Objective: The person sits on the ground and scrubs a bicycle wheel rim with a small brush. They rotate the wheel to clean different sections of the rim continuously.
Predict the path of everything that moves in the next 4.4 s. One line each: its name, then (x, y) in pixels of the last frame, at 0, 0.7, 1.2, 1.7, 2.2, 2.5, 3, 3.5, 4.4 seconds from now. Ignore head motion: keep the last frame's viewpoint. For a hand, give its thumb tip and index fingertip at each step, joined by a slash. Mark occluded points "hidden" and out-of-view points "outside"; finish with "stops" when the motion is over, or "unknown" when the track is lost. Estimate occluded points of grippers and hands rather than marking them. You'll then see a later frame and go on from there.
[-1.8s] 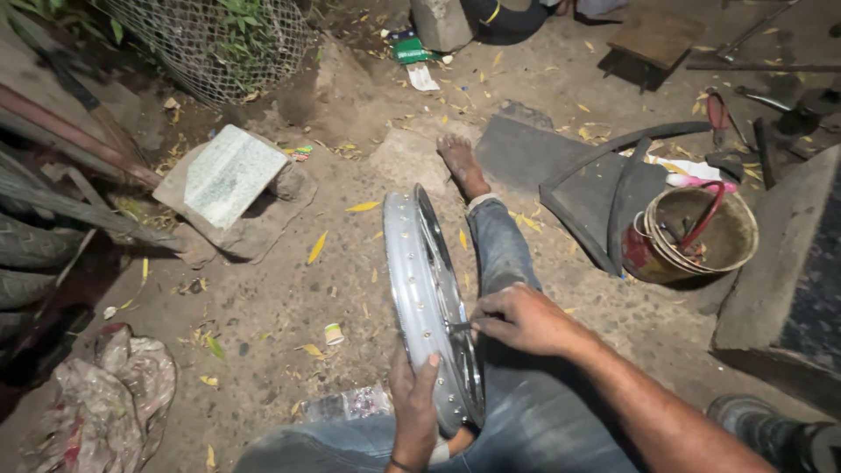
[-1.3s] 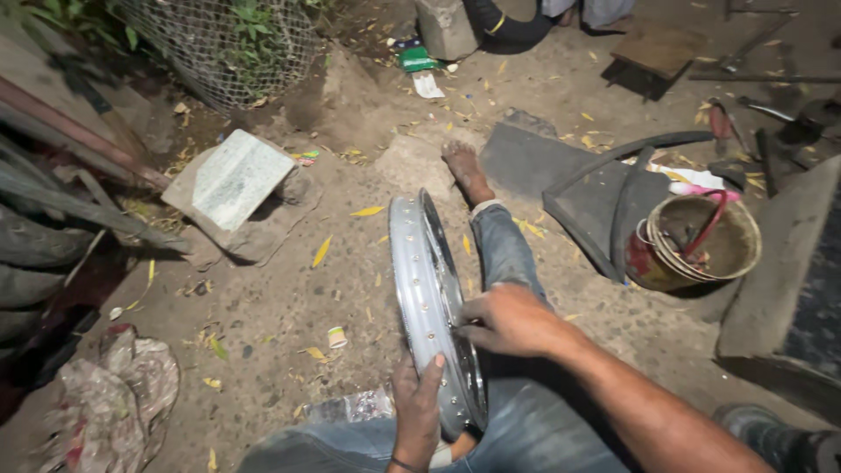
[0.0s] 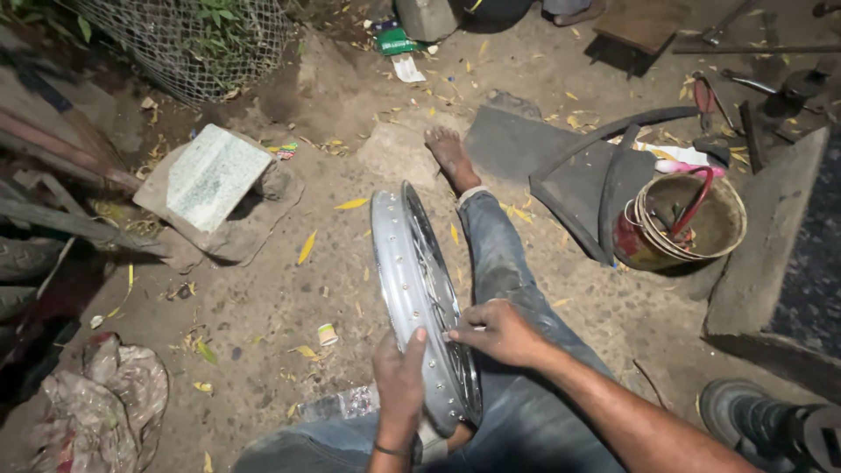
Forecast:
silver spoked wheel rim: (426, 309) (425, 294) (409, 289) (424, 291) (424, 303) (425, 301) (428, 301) (423, 294) (421, 289)
small flat metal spoke wrench: (460, 332) (457, 320) (459, 357) (458, 318) (453, 310) (441, 287) (470, 329) (437, 289) (461, 326)
left hand: (421, 329)/(430, 324) (421, 329)/(438, 326) (406, 324)/(420, 321) (416, 327)/(406, 311) (419, 335)/(428, 326) (419, 340)/(429, 321) (428, 355)/(431, 332) (426, 354)/(427, 348) (418, 344)/(428, 336)
right hand: (450, 335)/(465, 336) (453, 301)/(457, 306) (451, 357)/(462, 367) (465, 318)/(472, 321) (443, 312)/(459, 313) (434, 280)/(440, 294) (477, 336)/(474, 325) (446, 309)/(443, 291) (470, 333)/(464, 322)

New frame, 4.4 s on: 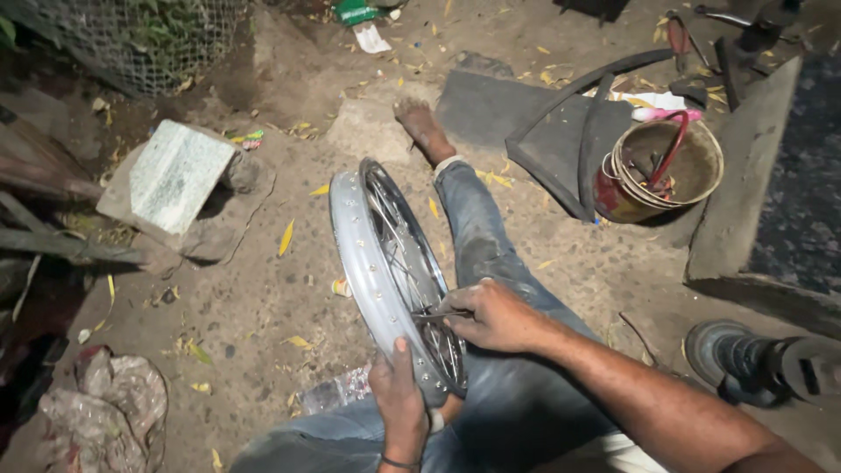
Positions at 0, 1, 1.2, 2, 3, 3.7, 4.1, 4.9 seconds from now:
small flat metal spoke wrench: (442, 314) (413, 284) (444, 320) (442, 324) (413, 271) (447, 324) (443, 322) (437, 295)
left hand: (400, 338)/(411, 328) (412, 346)/(410, 329) (412, 341)/(408, 329) (394, 329)/(409, 322) (399, 334)/(407, 316) (382, 330)/(392, 313) (405, 341)/(390, 317) (407, 335)/(419, 322)
right hand: (451, 321)/(444, 310) (425, 300)/(422, 283) (442, 337)/(440, 323) (441, 322)/(441, 317) (408, 283)/(415, 292) (460, 324)/(464, 330) (446, 325)/(450, 323) (430, 286)/(442, 294)

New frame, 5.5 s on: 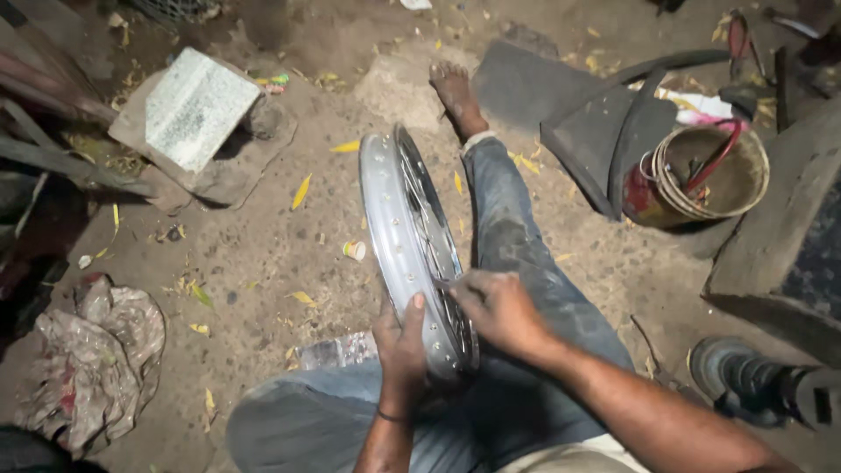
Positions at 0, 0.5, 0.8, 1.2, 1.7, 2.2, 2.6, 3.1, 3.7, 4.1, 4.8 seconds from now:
small flat metal spoke wrench: (459, 288) (447, 285) (444, 272) (455, 301) (443, 278) (451, 279) (449, 267) (461, 275) (448, 294) (443, 282) (439, 264)
left hand: (417, 298)/(414, 273) (414, 302)/(411, 282) (417, 304)/(419, 288) (414, 305)/(416, 298) (411, 304)/(418, 293) (417, 307)/(413, 284) (421, 305)/(419, 285) (421, 305)/(420, 279) (403, 291)/(418, 283) (405, 301)/(400, 285) (405, 299)/(419, 289)
right hand: (460, 290)/(458, 287) (442, 295)/(444, 286) (438, 290)/(439, 276) (467, 317)/(485, 297) (453, 281)/(451, 275) (458, 288)/(449, 278) (450, 281)/(442, 273) (453, 273)/(468, 264) (458, 295)/(467, 299) (440, 288)/(442, 286) (432, 260)/(439, 265)

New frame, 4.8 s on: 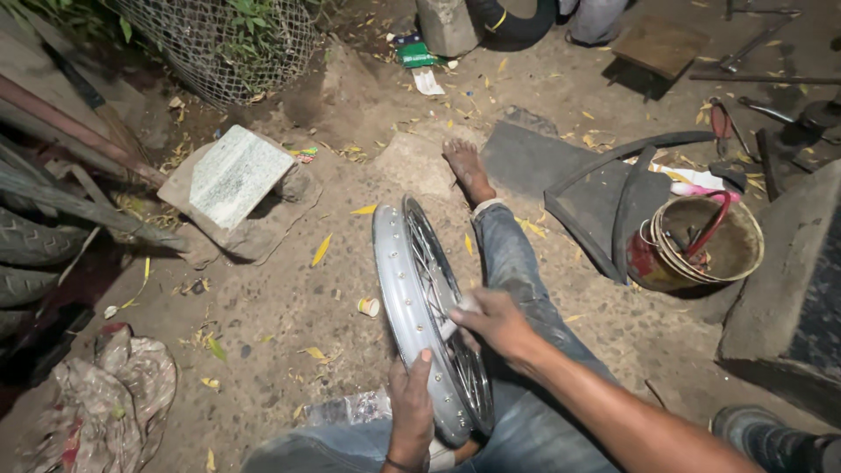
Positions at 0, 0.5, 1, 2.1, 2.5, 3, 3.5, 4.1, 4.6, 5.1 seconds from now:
small flat metal spoke wrench: (455, 319) (466, 383) (466, 341) (478, 377) (470, 348) (470, 337) (469, 345) (465, 339) (475, 355) (472, 344)
left hand: (422, 351)/(435, 343) (412, 351)/(425, 352) (426, 345)/(416, 325) (427, 343)/(439, 330) (433, 357)/(435, 338) (436, 359)/(434, 341) (441, 357)/(436, 342) (434, 364)/(443, 356) (438, 363)/(435, 353) (431, 334)/(442, 328)
right hand: (449, 316)/(454, 321) (449, 359)/(458, 369) (461, 339)/(464, 342) (463, 373)/(468, 378) (466, 357)/(461, 343) (456, 351)/(453, 337) (464, 376)/(461, 368) (466, 365)/(468, 352) (476, 376)/(478, 367) (473, 346)/(483, 348)

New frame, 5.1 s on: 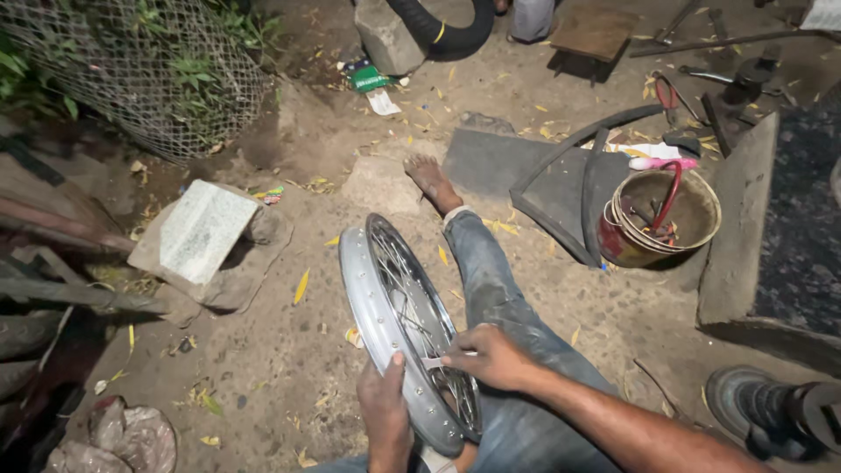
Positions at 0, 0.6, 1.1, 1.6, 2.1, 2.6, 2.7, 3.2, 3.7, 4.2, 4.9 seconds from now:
small flat metal spoke wrench: (443, 360) (407, 307) (450, 397) (439, 365) (439, 355) (432, 341) (427, 340) (446, 416) (444, 366) (436, 345) (438, 382)
left hand: (398, 358)/(410, 350) (405, 377)/(420, 376) (390, 359)/(403, 351) (402, 381)/(410, 368) (408, 388)/(422, 365) (405, 385)/(415, 363) (408, 380)/(420, 365) (391, 376)/(397, 351) (405, 381)/(400, 357) (405, 380)/(408, 365) (404, 386)/(400, 370)
right hand: (443, 362)/(455, 362) (398, 313)/(397, 318) (435, 380)/(444, 392) (443, 362)/(456, 362) (434, 353)/(440, 354) (418, 312)/(427, 325) (411, 309)/(418, 317) (434, 439)/(437, 413) (455, 366)/(456, 362) (425, 356)/(425, 339) (431, 394)/(434, 389)

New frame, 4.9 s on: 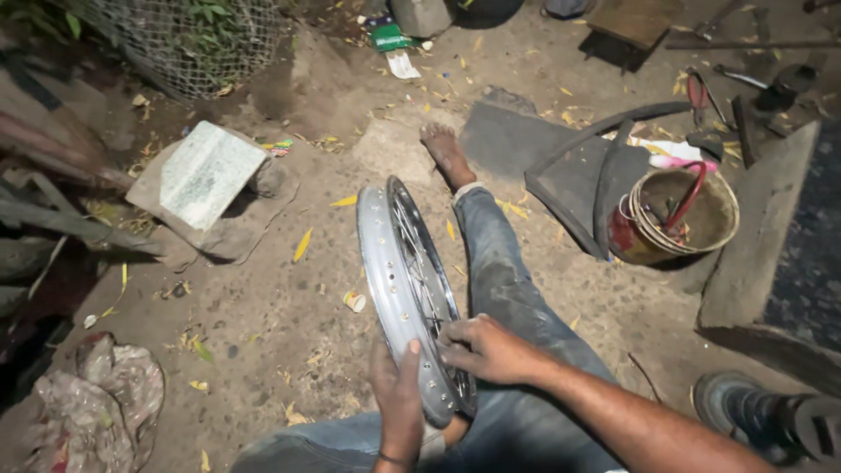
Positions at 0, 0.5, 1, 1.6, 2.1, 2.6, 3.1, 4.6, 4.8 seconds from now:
silver spoked wheel rim: (415, 301) (419, 298) (414, 298) (426, 304) (420, 297) (413, 284) (421, 296) (433, 287) (430, 288)
small flat metal spoke wrench: (449, 343) (453, 332) (446, 350) (458, 338) (435, 270) (457, 348) (451, 319) (476, 331) (472, 349)
left hand: (414, 343)/(409, 326) (426, 364)/(424, 338) (426, 363)/(422, 335) (419, 325)/(429, 320) (410, 332)/(419, 317) (404, 314)/(422, 312) (412, 324)/(399, 312) (420, 320)/(425, 303) (418, 322)/(423, 305)
right hand: (441, 354)/(444, 350) (455, 348)/(460, 336) (450, 366)/(450, 358) (454, 341)/(460, 346) (418, 280)/(419, 285) (446, 340)/(460, 360) (458, 321)/(461, 321) (477, 324)/(486, 340) (475, 361)/(477, 361)

